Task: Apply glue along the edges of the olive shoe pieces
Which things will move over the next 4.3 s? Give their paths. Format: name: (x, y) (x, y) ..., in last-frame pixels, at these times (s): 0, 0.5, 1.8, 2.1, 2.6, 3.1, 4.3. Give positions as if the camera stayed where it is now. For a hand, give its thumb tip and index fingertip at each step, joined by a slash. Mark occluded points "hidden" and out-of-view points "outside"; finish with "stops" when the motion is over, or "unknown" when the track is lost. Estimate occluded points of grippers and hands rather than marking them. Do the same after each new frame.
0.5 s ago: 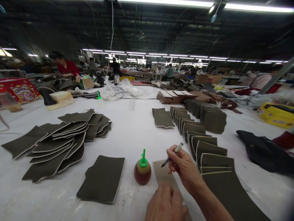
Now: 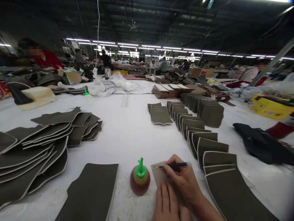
left hand: (174, 203)/(179, 202) (177, 203)/(180, 206) (177, 204)/(181, 210) stops

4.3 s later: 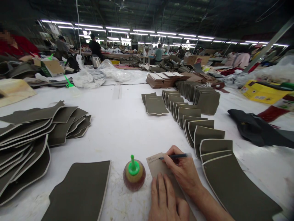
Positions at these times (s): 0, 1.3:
dark pen: (175, 156) (235, 168)
left hand: (174, 196)/(178, 203) (181, 198)/(177, 203)
right hand: (164, 154)/(168, 162) (213, 160)/(209, 162)

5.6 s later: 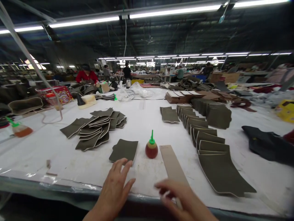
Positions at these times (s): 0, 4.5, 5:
glue bottle with green nozzle: (152, 149) (159, 153) (166, 151)
olive shoe piece: (124, 151) (126, 145) (127, 147)
left hand: (130, 178)/(133, 165) (137, 152)/(134, 146) (137, 154)/(135, 147)
right hand: (158, 196)/(153, 184) (156, 160)/(157, 148) unknown

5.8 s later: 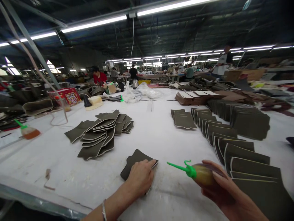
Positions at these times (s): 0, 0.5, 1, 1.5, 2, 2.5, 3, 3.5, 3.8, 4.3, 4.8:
glue bottle with green nozzle: (205, 176) (195, 168) (184, 166) (182, 166) (184, 164) (182, 173) (183, 174) (180, 187) (181, 188) (185, 176) (186, 166)
right hand: (214, 171)/(204, 163) (195, 162)/(192, 155) (178, 169)/(183, 154) (176, 167)/(180, 154) (177, 166)/(182, 154) (176, 170)/(180, 157) (178, 178)/(181, 163) (177, 184)/(179, 168) (178, 186)/(180, 169) (180, 179)/(183, 164) (181, 170)/(185, 157)

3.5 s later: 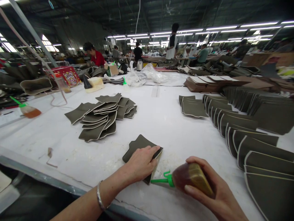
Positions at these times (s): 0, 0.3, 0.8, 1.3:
glue bottle with green nozzle: (191, 179) (192, 180) (196, 168) (198, 157)
right hand: (187, 177)/(190, 159) (188, 178)/(191, 160) (190, 170)/(194, 155) (192, 161)/(198, 148)

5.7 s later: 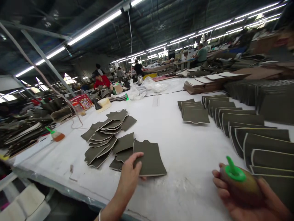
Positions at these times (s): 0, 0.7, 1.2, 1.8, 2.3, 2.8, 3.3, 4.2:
glue bottle with green nozzle: hidden (233, 186) (234, 187) (199, 171) (198, 172) (202, 175) (202, 177) (204, 184)
olive shoe piece: (149, 158) (156, 169) (153, 166) stops
left hand: (141, 161)/(141, 151) (165, 187)/(165, 174) (159, 171)/(166, 160) (160, 170)/(171, 159) (162, 171)/(170, 159) (163, 170)/(171, 159) (163, 171)/(170, 159) (163, 172)/(168, 158)

